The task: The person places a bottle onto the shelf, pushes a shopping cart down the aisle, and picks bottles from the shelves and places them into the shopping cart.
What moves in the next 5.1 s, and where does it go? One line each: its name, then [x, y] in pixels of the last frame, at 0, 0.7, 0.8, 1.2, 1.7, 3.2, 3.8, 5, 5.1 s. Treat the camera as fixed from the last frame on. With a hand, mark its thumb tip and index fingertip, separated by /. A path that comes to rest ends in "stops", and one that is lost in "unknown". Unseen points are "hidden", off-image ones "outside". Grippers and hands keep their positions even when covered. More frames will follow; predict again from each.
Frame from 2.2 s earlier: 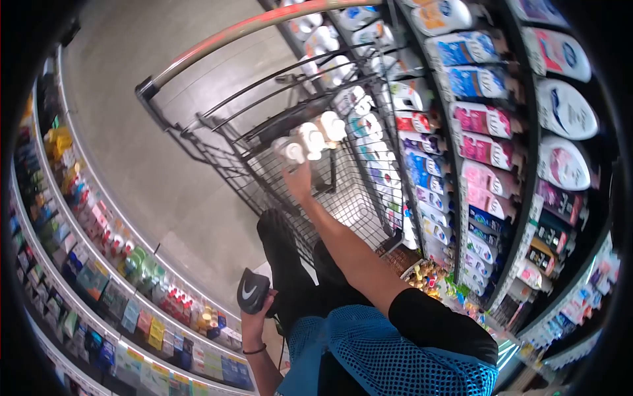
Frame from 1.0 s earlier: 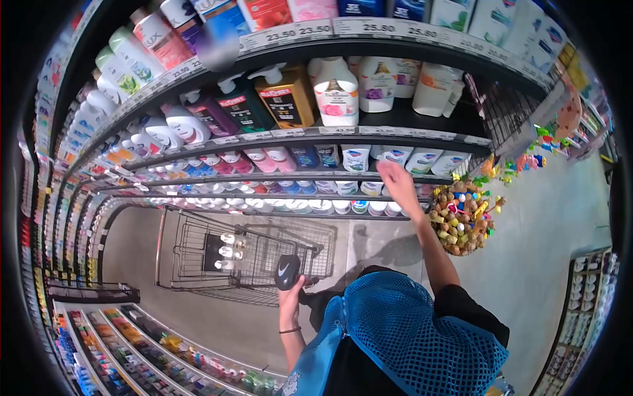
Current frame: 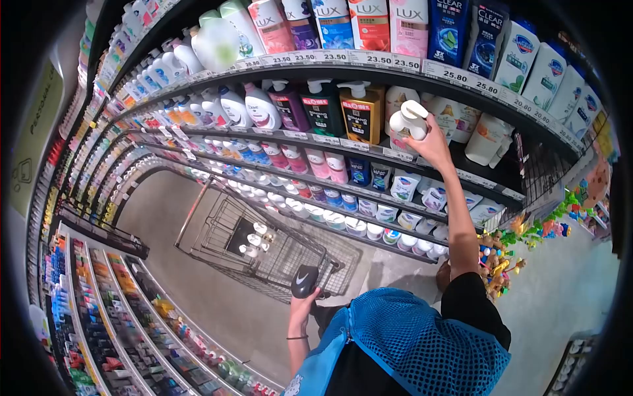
black handheld barcode scanner: [305, 281] [298, 276] [284, 282] [229, 308] [228, 316] [285, 296] [245, 310] [335, 256] [340, 257]
white pump bottle with pink label: [408, 126] [359, 220] [327, 238] [271, 267] [246, 262] stops
left hand: [319, 290]/[312, 281] [311, 283]/[308, 275] [296, 288]/[290, 276] [233, 308]/[234, 309] [230, 313]/[231, 314] [300, 300]/[295, 296] [255, 316]/[252, 312] [346, 269]/[342, 263] [351, 270]/[348, 263]
right hand: [405, 138]/[418, 116] [356, 229]/[367, 207] [323, 241]/[329, 223] [261, 269]/[264, 258] [240, 267]/[242, 257] [313, 281]/[312, 300] [152, 360]/[152, 355] [488, 215]/[486, 203] [488, 218]/[486, 209]

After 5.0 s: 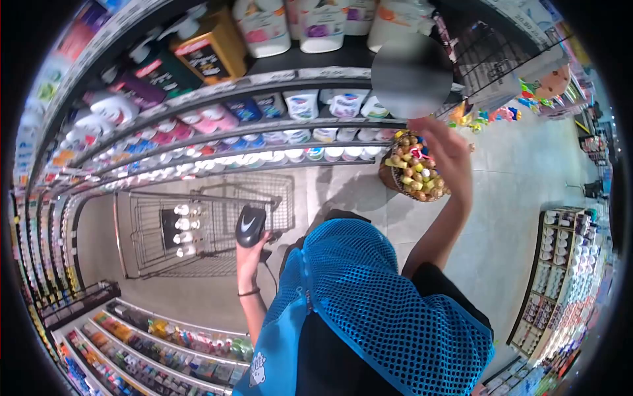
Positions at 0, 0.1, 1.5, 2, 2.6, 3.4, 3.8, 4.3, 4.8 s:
black handheld barcode scanner: [250, 226] [256, 223] [209, 283] [210, 287] [205, 287] [182, 304] [173, 289] [201, 263] [211, 278]
gold pump bottle with black label: [210, 49] [210, 49] [201, 61] [199, 72] [202, 237] [199, 213] stops
left hand: [268, 235]/[262, 228] [274, 232]/[268, 225] [223, 288]/[219, 283] [222, 295]/[211, 281] [214, 294]/[209, 287] [184, 304]/[185, 303] [177, 291]/[179, 288] [209, 269]/[206, 262] [225, 280]/[218, 276]
right hand: [425, 133]/[419, 114] [425, 130]/[420, 116] [194, 74]/[202, 41] [198, 81]/[217, 38] [204, 243]/[203, 226] [203, 219]/[201, 208] [210, 230]/[210, 218] [221, 202]/[216, 196] [140, 80]/[157, 62]

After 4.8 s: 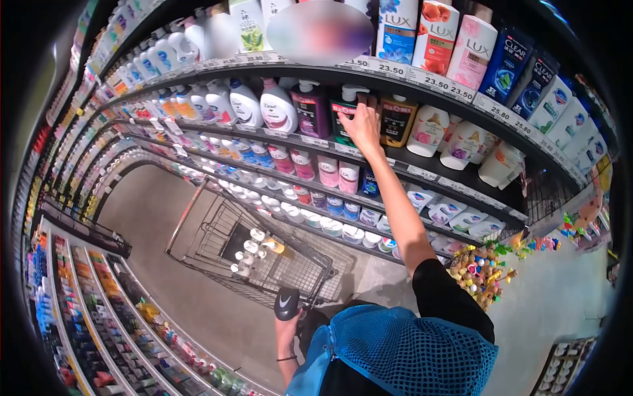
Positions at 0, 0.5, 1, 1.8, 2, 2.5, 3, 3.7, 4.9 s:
black handheld barcode scanner: [287, 303] [285, 292] [304, 280] [227, 309] [228, 314] [229, 298] [280, 282] [294, 288] [268, 293]
dark green pump bottle: [347, 117] [355, 121] [360, 170] [272, 263] stops
left hand: [301, 311]/[295, 304] [299, 304]/[294, 297] [314, 294]/[310, 279] [231, 312]/[230, 310] [232, 315]/[231, 313] [235, 300]/[234, 298] [293, 289]/[287, 282] [311, 295]/[301, 286] [283, 300]/[272, 287]
right hand: [340, 114]/[358, 110] [349, 124]/[365, 109] [360, 176]/[377, 154] [265, 268]/[269, 258] [264, 263]/[267, 254] [290, 278]/[288, 271] [322, 281]/[320, 278] [301, 108]/[320, 98] [315, 128]/[323, 117]

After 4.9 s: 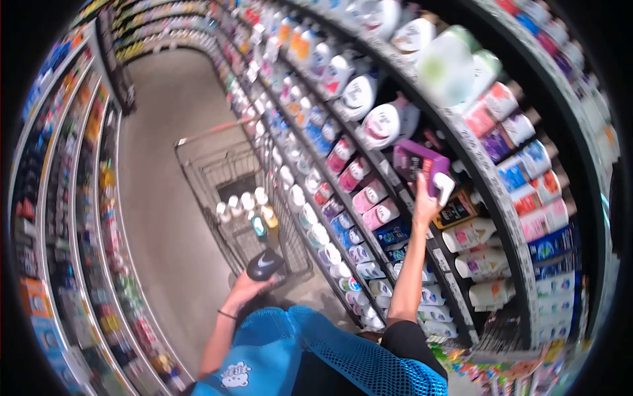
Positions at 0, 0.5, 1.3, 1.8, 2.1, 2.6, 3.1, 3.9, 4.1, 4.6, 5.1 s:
black handheld barcode scanner: [264, 264] [230, 258] [176, 257] [202, 248] [220, 272] [240, 296] [227, 274] [195, 263] [195, 260] [227, 256] [241, 279]
purple pump bottle: [420, 166] [272, 235] [245, 231] stops
left hand: [275, 281]/[270, 260] [238, 269]/[235, 257] [180, 262]/[180, 259] [206, 258]/[206, 252] [228, 285]/[225, 278] [249, 309]/[243, 297] [236, 290]/[231, 278] [202, 276]/[200, 270] [200, 273]/[198, 266] [231, 272]/[230, 262] [249, 293]/[244, 277]
right hand: [421, 175]/[431, 172] [276, 241]/[282, 231] [244, 243]/[250, 234] [228, 220]/[222, 219] [278, 332]/[246, 326] [394, 383]/[378, 393] outside [115, 343]/[109, 320] [108, 303]/[110, 280] [177, 333]/[154, 309] [273, 293]/[271, 287]

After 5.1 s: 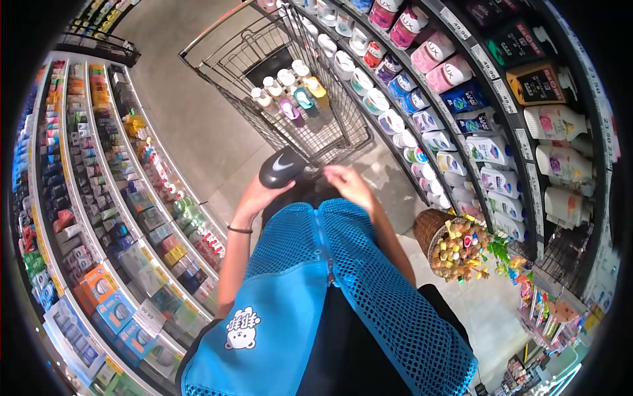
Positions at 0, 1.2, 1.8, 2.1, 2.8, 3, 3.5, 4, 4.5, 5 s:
black handheld barcode scanner: [283, 167] [222, 152] [289, 135] [323, 160] [296, 152] [289, 150] [293, 135] [296, 152] [308, 159] [312, 159]
purple pump bottle: [290, 110] [289, 107] [338, 135] [432, 113] [487, 5] [477, 4] stops
left hand: [295, 183]/[287, 164] [227, 161]/[224, 156] [291, 152]/[292, 138] [328, 178]/[327, 162] [311, 167]/[303, 152] [302, 167]/[298, 158] [303, 154]/[300, 140] [307, 166]/[304, 154] [318, 174]/[312, 163] [321, 175]/[316, 165]
right hand: [328, 176]/[324, 168] [288, 114]/[299, 104] [336, 149]/[350, 140] [439, 132]/[453, 126] [491, 12]/[505, 7] [489, 3]/[505, 4] [484, 13]/[500, 17] [566, 163]/[479, 103] outside [511, 394]/outside

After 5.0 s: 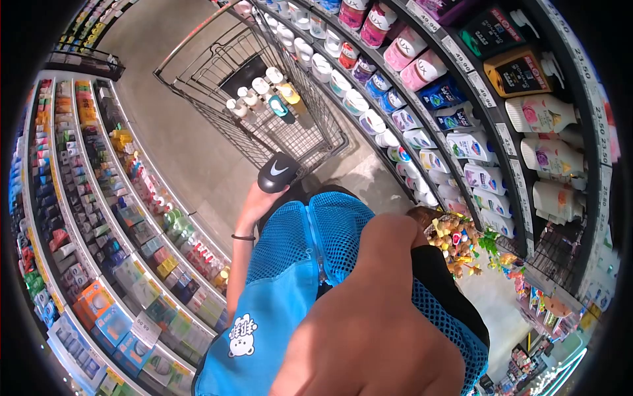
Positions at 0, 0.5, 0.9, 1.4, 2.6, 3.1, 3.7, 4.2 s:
black handheld barcode scanner: [278, 172] [228, 183] [204, 180] [208, 149] [311, 157] [310, 159] [304, 165] [314, 164]
dark green pump bottle: [279, 107] [279, 107] [277, 105] [266, 117] [499, 39] [489, 34] stops
left hand: [287, 188]/[283, 177] [239, 193]/[236, 185] [210, 184]/[209, 182] [211, 158]/[213, 155] [322, 177]/[317, 161] [317, 180]/[316, 166] [315, 184]/[311, 173] [323, 183]/[319, 168]
right hand: outside [283, 137]/[282, 132] [268, 113]/[280, 102] [269, 122]/[275, 117] [503, 42]/[513, 44] [480, 46]/[502, 59] [482, 55]/[500, 62] [491, 102]/[476, 113]

